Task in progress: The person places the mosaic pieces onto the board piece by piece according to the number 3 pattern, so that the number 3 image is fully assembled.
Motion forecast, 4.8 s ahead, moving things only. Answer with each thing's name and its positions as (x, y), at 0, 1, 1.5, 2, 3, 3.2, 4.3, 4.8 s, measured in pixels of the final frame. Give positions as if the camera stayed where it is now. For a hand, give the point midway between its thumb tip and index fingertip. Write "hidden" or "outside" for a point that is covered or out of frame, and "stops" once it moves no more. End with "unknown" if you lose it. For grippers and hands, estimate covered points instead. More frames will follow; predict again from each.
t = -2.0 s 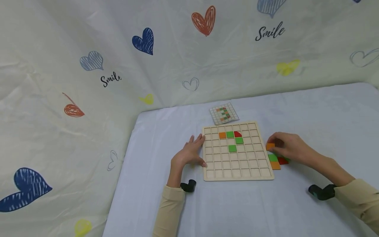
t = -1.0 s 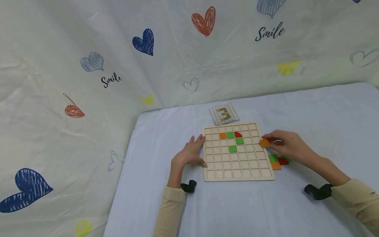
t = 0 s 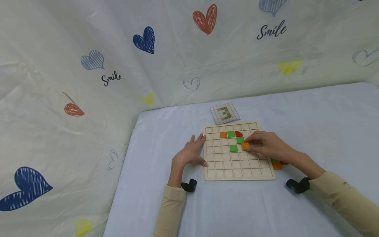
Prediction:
green square tile: (275, 158) (275, 158) (275, 158) (275, 158) (275, 157) (275, 156) (261, 149) (255, 151)
right hand: (251, 147) (248, 149) (253, 148) (266, 150) (279, 159) (278, 158) (268, 150) (261, 153)

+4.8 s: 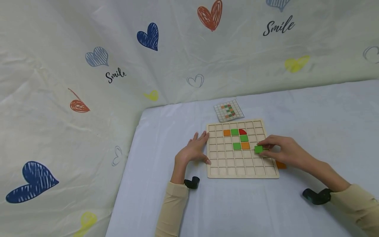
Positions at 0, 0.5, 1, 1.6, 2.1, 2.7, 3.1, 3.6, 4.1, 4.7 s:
green square tile: (259, 149) (252, 151) (247, 152) stops
right hand: (265, 151) (258, 154) (253, 154) (253, 155) (259, 155) (270, 156) (276, 158) (287, 160) (292, 161) (290, 159)

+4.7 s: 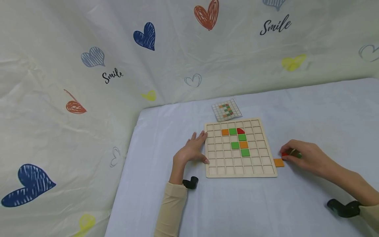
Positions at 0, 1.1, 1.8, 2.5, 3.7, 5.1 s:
red quarter-circle tile: (285, 155) (272, 153) (253, 158) (246, 160) stops
right hand: (288, 158) (276, 155) (258, 159) (250, 162) (250, 161) (283, 158)

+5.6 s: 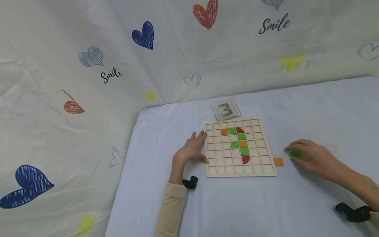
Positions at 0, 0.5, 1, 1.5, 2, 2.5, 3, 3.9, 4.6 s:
green square tile: (295, 154) (294, 155) (293, 156) (287, 154) (278, 152) (265, 153) (253, 155) (238, 160) (238, 160)
right hand: (295, 157) (299, 159) (296, 158) (293, 155) (286, 154) (272, 155) (259, 157) (244, 162) (245, 163)

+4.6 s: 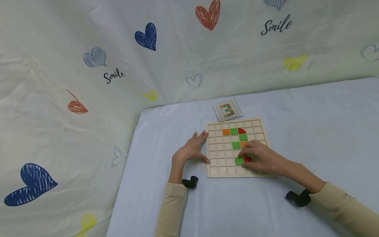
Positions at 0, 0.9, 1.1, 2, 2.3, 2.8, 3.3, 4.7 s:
orange square tile: (280, 163) (280, 163) (280, 162) (280, 160) (280, 159) (278, 157) (274, 155) (239, 160)
right hand: (246, 163) (286, 162) (286, 162) (283, 161) (283, 161) (285, 159) (280, 157) (245, 162)

